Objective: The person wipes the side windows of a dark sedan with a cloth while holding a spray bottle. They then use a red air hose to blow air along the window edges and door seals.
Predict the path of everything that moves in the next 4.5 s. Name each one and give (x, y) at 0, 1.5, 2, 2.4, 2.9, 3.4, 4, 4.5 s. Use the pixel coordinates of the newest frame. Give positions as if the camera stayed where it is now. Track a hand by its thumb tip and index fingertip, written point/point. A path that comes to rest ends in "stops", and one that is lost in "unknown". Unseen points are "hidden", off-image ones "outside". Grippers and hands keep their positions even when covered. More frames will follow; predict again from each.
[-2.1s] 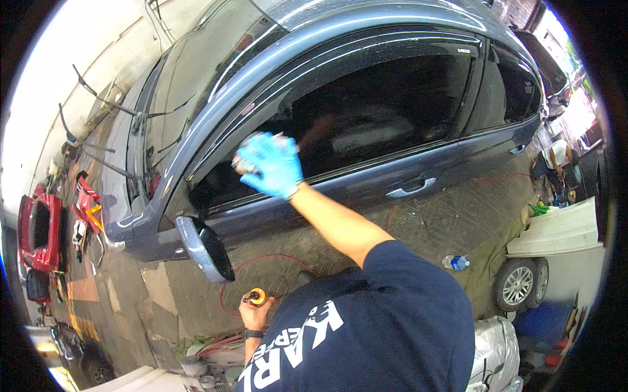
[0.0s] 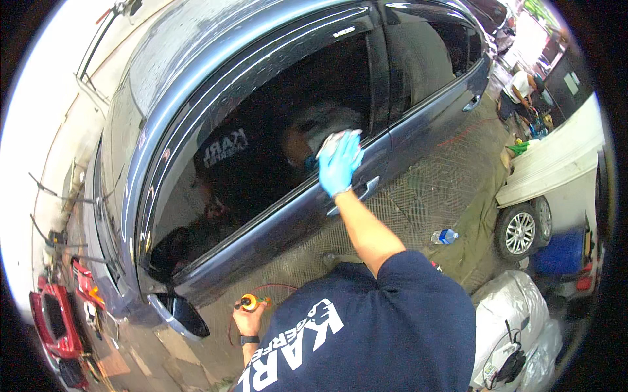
pink patterned cloth: (337, 144) (361, 144) (360, 53) (337, 65) (181, 241) (181, 269) (365, 126) (218, 239)
orange bottle with black cap: (248, 303) (247, 314) (251, 316) (253, 333) (245, 366) (244, 356) (256, 319) (249, 345)
left hand: (264, 304)/(255, 304) (262, 315)/(254, 315) (267, 318)/(256, 317) (266, 332)/(255, 334) (255, 362)/(245, 362) (258, 356)/(248, 355) (271, 322)/(262, 322) (262, 345)/(250, 342)
right hand: (324, 148)/(350, 132) (347, 153)/(369, 135) (342, 52)/(360, 49) (320, 68)/(336, 59) (167, 263)/(165, 246) (184, 282)/(171, 271) (356, 130)/(377, 115) (212, 267)/(198, 251)

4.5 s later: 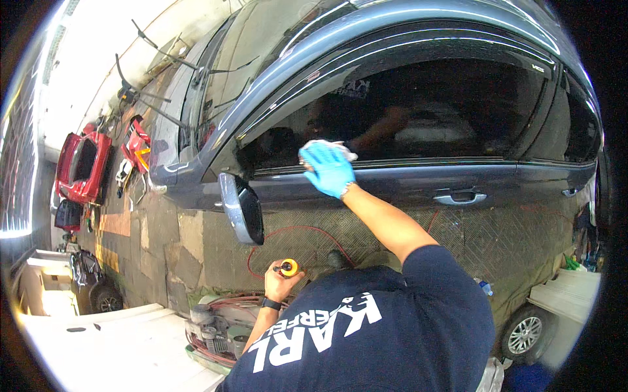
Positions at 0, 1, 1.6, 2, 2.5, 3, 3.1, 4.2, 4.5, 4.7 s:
pink patterned cloth: (332, 152) (482, 118) (418, 126) (530, 100) (523, 145) (528, 139) (512, 152) (247, 205) (258, 211) (243, 199)
orange bottle with black cap: (289, 269) (296, 261) (338, 226) (354, 230) (345, 232) (342, 243) (337, 250) (262, 302) (260, 295) (263, 293)
left hand: (302, 275)/(290, 267) (308, 270)/(297, 260) (349, 239)/(338, 230) (367, 241)/(355, 236) (359, 238)/(349, 234) (355, 247)/(341, 241) (349, 256)/(336, 248) (276, 305)/(265, 301) (275, 297)/(263, 292) (277, 296)/(266, 289)
right hand: (308, 174)/(305, 151) (460, 120)/(473, 105) (404, 138)/(404, 127) (521, 95)/(540, 97) (517, 138)/(529, 149) (522, 133)/(522, 132) (509, 148)/(515, 145) (249, 223)/(247, 208) (258, 220)/(255, 206) (245, 215)/(240, 199)

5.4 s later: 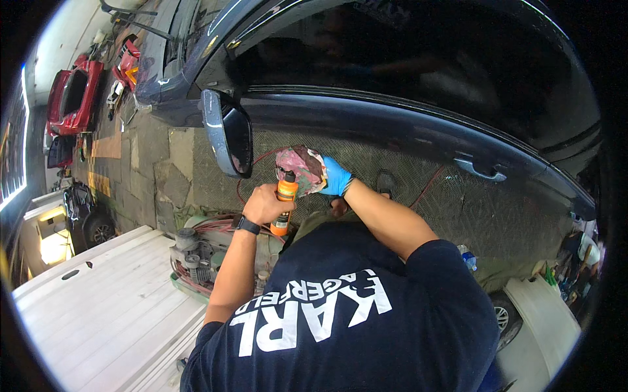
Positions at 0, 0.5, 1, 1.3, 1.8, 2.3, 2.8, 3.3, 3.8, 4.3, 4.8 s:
pink patterned cloth: (301, 168) (307, 169) (304, 176) (304, 178) (285, 143) (240, 147) (243, 122) (233, 115) (233, 108) (232, 107) (243, 148)
orange bottle with black cap: (284, 203) (292, 207) (288, 213) (287, 213) (276, 201) (251, 236) (240, 226) (246, 228) (248, 229) (247, 226) (246, 224)
left hand: (293, 205)/(283, 198) (302, 206)/(288, 201) (298, 211)/(285, 208) (296, 211)/(284, 207) (287, 207)/(277, 201) (265, 238)/(256, 239) (254, 228)/(247, 229) (259, 231)/(251, 233) (262, 233)/(254, 231) (259, 231)/(251, 229) (261, 228)/(253, 231)
right hand: (308, 150)/(287, 157) (304, 186)/(292, 165) (302, 194)/(287, 174) (300, 198)/(288, 177) (295, 133)/(278, 131) (248, 173)/(236, 157) (242, 141)/(240, 119) (232, 136)/(228, 115) (229, 127)/(223, 112) (226, 125)/(223, 113) (245, 172)/(236, 170)

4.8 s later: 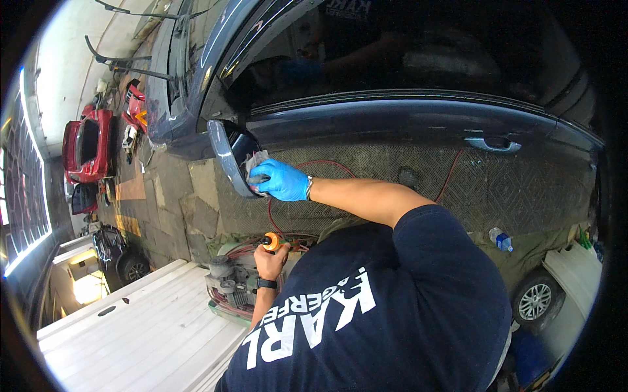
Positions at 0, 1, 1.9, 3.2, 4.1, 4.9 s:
pink patterned cloth: (257, 169) (266, 175) (265, 141) (257, 169) (248, 156) (253, 142)
orange bottle with black cap: (273, 242) (275, 250) (282, 248) (274, 249) stops
right hand: (262, 192)/(254, 190) (273, 187)/(267, 186) (269, 152)/(265, 151) (260, 181)/(250, 170) (251, 170)/(245, 158) (252, 146)/(247, 136)

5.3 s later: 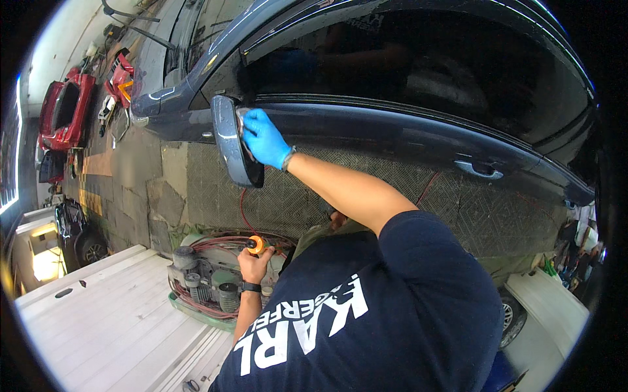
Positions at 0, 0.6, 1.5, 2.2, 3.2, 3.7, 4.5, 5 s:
pink patterned cloth: (244, 127) (264, 160) (408, 90) (398, 33) (539, 91) (470, 123) (426, 145) (440, 143)
orange bottle with black cap: (257, 246) (263, 243) (290, 205) (300, 191) (344, 177) (388, 171) (387, 184) (390, 170)
left hand: (271, 248)/(262, 250) (276, 245)/(268, 245) (306, 210)/(297, 207) (314, 201)/(306, 197) (359, 187)/(344, 170) (404, 179)/(389, 162) (406, 187)/(385, 171) (403, 175)/(389, 161)
right hand: (242, 132)/(238, 123) (261, 170)/(256, 165) (420, 84)/(407, 71) (337, 47)/(346, 40) (528, 90)/(537, 85) (488, 117)/(473, 102) (442, 125)/(426, 121) (454, 125)/(442, 117)

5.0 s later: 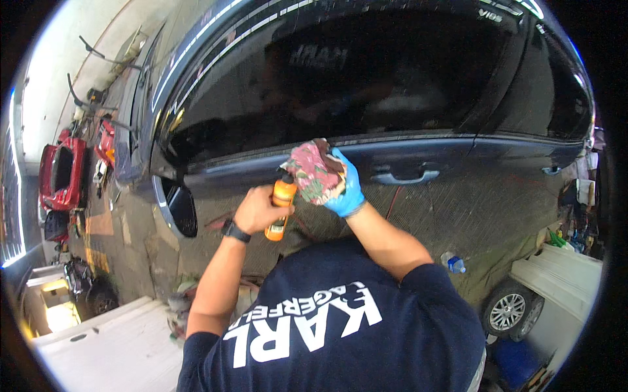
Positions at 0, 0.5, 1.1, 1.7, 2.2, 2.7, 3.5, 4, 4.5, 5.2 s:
pink patterned cloth: (316, 171) (451, 29) (197, 143) (362, 33) (486, 44) (464, 74) (272, 82) (193, 152) (279, 149) (305, 141)
orange bottle with black cap: (280, 208) (253, 234) (223, 275) (240, 247) (273, 221) (256, 230) (227, 257) (223, 266) (238, 242) (246, 239)
left hand: (290, 209)/(281, 199) (263, 237)/(253, 227) (229, 277)/(224, 272) (251, 251)/(244, 246) (283, 228)/(276, 221) (267, 238)/(261, 229) (235, 263)/(229, 257) (232, 269)/(227, 265) (247, 247)/(241, 241) (253, 244)/(246, 240)
right hand: (332, 148)/(309, 147) (422, 16)/(434, 29) (193, 165)/(183, 145) (310, 39)/(340, 31) (457, 32)/(491, 30) (434, 74)/(466, 63) (234, 97)/(252, 81) (190, 172)/(179, 150) (271, 165)/(265, 150) (297, 165)/(287, 145)

